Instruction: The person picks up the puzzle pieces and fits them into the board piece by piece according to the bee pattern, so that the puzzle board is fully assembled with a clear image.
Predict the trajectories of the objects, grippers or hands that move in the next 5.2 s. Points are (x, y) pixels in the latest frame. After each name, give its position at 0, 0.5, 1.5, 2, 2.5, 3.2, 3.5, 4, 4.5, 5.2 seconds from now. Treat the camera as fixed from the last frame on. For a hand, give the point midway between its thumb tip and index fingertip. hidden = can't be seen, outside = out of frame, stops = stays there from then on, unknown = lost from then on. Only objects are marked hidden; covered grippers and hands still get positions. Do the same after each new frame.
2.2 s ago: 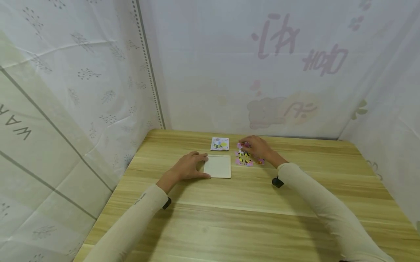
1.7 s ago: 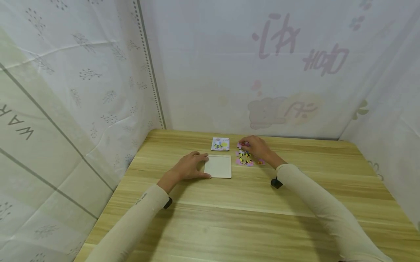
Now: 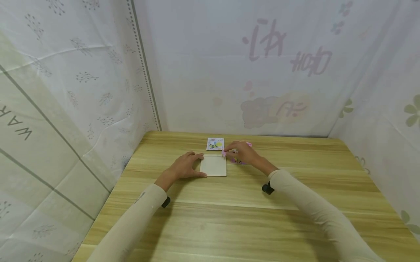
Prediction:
pink corner puzzle piece: (224, 154) (217, 157) (205, 159) stops
right hand: (221, 154) (214, 157) (202, 161) (202, 161) (202, 161) (214, 154) (220, 150) (233, 143) stops

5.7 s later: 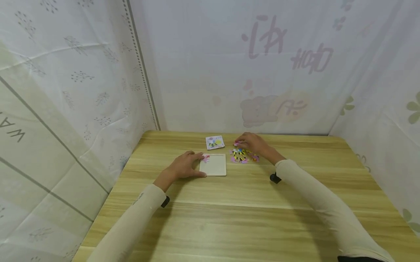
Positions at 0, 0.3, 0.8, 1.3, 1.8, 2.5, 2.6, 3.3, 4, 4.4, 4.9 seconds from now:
pink edge puzzle piece with red flower: (237, 144) (235, 145) (228, 152) (220, 157) (214, 158) stops
right hand: (233, 145) (230, 148) (224, 153) (215, 158) (210, 160) (207, 160) (207, 160) (207, 160) (212, 157) (222, 152) (235, 146)

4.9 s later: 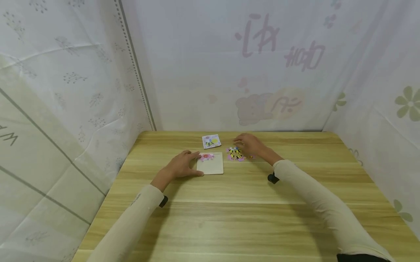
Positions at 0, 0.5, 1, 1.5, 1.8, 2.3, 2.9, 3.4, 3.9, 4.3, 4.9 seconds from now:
pink and yellow corner puzzle piece: (245, 141) (245, 140) (245, 141) (240, 142) (235, 145) (227, 151) (219, 155) (217, 157) stops
right hand: (231, 144) (240, 142) (240, 144) (237, 145) (231, 147) (223, 152) (216, 156) (213, 158) stops

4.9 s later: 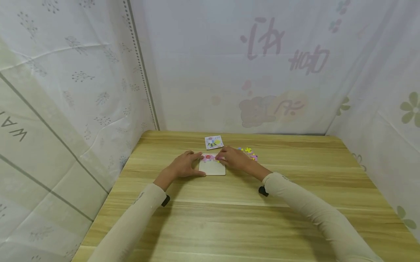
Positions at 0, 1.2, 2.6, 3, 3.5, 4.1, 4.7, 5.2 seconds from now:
puzzle piece with white wing and bee stripes: hidden (232, 152) (233, 152) (231, 151) (227, 155) (218, 159) (210, 162) (205, 164)
right hand: (213, 161) (224, 153) (227, 153) (224, 153) (222, 156) (212, 161) (205, 163) (201, 164)

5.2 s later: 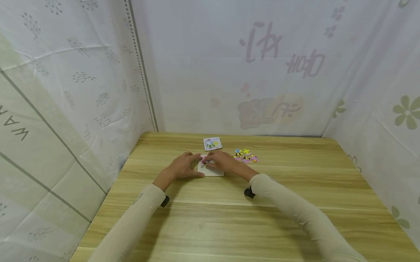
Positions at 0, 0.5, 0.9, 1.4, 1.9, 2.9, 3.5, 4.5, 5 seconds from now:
right hand: (200, 165) (199, 166) (199, 166) (198, 166) (198, 166) (221, 155) (231, 152) (233, 153) (228, 155)

